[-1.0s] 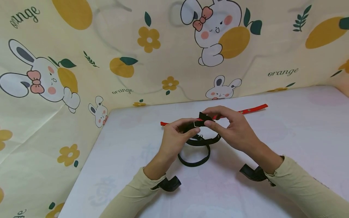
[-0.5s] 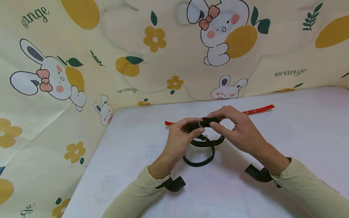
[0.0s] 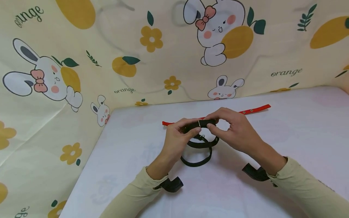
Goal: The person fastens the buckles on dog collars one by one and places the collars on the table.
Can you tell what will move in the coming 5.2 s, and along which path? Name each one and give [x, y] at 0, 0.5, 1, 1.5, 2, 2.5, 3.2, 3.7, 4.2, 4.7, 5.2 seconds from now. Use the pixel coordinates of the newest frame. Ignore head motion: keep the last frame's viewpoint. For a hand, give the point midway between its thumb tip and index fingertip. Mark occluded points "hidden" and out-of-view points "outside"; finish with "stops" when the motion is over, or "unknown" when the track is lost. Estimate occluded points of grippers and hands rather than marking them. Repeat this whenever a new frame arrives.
black dog collar: [201, 133] [200, 134] [200, 133] [200, 133] [201, 132] [202, 131] [200, 125] [191, 118] [193, 117] [199, 112] [203, 115]
left hand: [204, 124] [204, 123] [202, 122] [201, 121] [197, 119] [194, 117] [187, 112] [175, 105] [177, 106] [186, 110] [189, 112]
right hand: [210, 124] [209, 124] [208, 124] [207, 122] [208, 124] [209, 122] [212, 118] [211, 121] [214, 116] [221, 109] [224, 116]

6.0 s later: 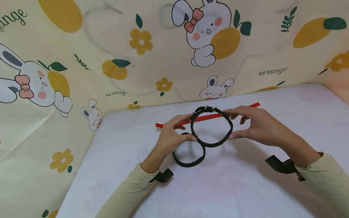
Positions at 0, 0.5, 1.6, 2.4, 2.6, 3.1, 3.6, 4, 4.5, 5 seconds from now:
black dog collar: [212, 127] [221, 137] [225, 146] stops
left hand: [199, 126] [209, 136] [215, 145] [176, 125] [163, 122] [163, 126] [163, 128] [163, 128] [162, 123] [164, 120]
right hand: [228, 125] [235, 135] [239, 145] [245, 122] [251, 114] [261, 106] [258, 111] [259, 110] [260, 105] [255, 104]

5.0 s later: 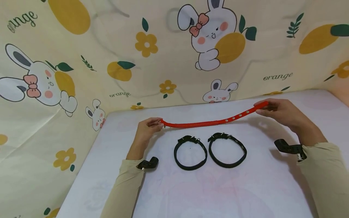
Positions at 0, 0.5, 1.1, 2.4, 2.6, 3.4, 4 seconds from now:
red dog collar: [213, 123] [210, 122] [207, 128] [204, 129] [205, 131] stops
left hand: [167, 122] [164, 116] [165, 106] [191, 115] [193, 117] [196, 119] [198, 121]
right hand: [258, 109] [249, 103] [243, 96] [209, 120] [207, 121] stops

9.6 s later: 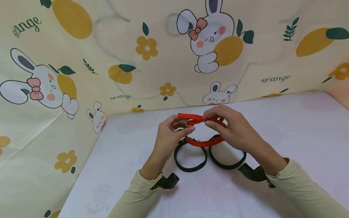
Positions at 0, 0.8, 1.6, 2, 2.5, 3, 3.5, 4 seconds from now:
left hand: [195, 123] [201, 127] [203, 128] [200, 126] [200, 125] [197, 121] [191, 119] [189, 117]

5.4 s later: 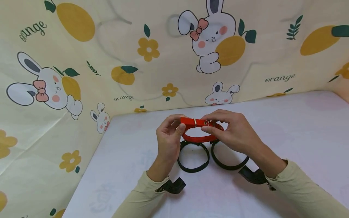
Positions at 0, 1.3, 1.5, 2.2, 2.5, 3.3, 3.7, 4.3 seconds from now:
left hand: [187, 118] [187, 117] [190, 118] [192, 117] [198, 122] [188, 116] [189, 116] [197, 120]

